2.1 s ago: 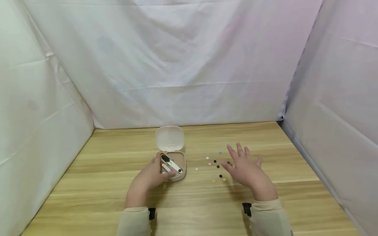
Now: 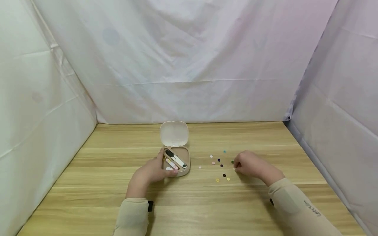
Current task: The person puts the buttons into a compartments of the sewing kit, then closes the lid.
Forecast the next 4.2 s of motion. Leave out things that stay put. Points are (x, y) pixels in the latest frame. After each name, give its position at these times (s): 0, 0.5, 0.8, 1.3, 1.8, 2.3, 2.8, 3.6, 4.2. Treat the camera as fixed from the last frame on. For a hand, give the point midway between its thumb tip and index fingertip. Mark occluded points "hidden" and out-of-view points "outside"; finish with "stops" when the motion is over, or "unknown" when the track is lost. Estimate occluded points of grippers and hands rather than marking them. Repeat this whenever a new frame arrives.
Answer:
cream button: (234, 169) (233, 169) (230, 166) (215, 161) (198, 156) (188, 154) (186, 158) stops
right hand: (237, 172) (236, 171) (234, 169) (218, 163) (201, 158) (190, 157) (188, 161) (190, 158) (209, 159)

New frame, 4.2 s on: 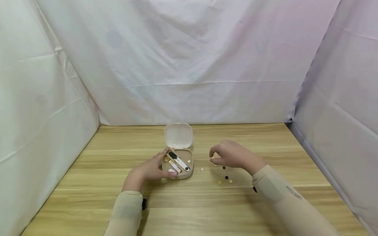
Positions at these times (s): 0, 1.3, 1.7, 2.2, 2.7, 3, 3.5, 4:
right hand: (212, 161) (233, 185) (233, 183) (235, 182) (236, 179) (234, 184) stops

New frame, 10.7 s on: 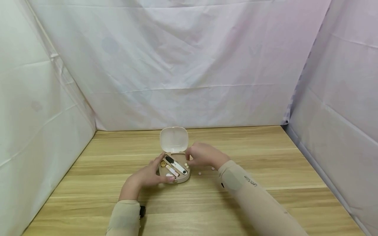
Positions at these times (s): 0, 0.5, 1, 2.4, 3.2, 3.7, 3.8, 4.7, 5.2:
black button: (224, 181) (224, 181) (224, 181) (224, 181) (224, 181) (224, 182) (224, 182) (206, 186) (206, 187)
right hand: (189, 164) (189, 162) (190, 164) (219, 173) (227, 182) (227, 184) (226, 184) (210, 187) (208, 190)

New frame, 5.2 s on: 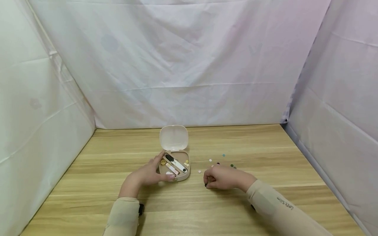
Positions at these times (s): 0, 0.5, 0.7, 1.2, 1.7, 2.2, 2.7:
black button: (206, 185) (206, 185) (206, 185) (200, 170) (186, 161) stops
right hand: (208, 188) (209, 189) (209, 188) (203, 173) (188, 164) (185, 165) (184, 163)

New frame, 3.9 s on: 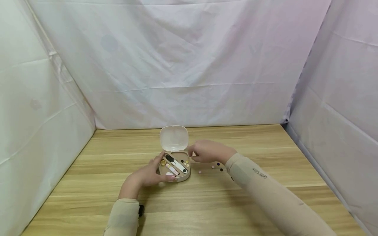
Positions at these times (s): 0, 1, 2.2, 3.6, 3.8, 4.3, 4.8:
dark teal button: hidden (235, 168) (235, 168) (220, 160) (215, 158) (201, 152) (190, 153)
right hand: (193, 159) (232, 166) (238, 173) (223, 162) (218, 160) (204, 154) (192, 155)

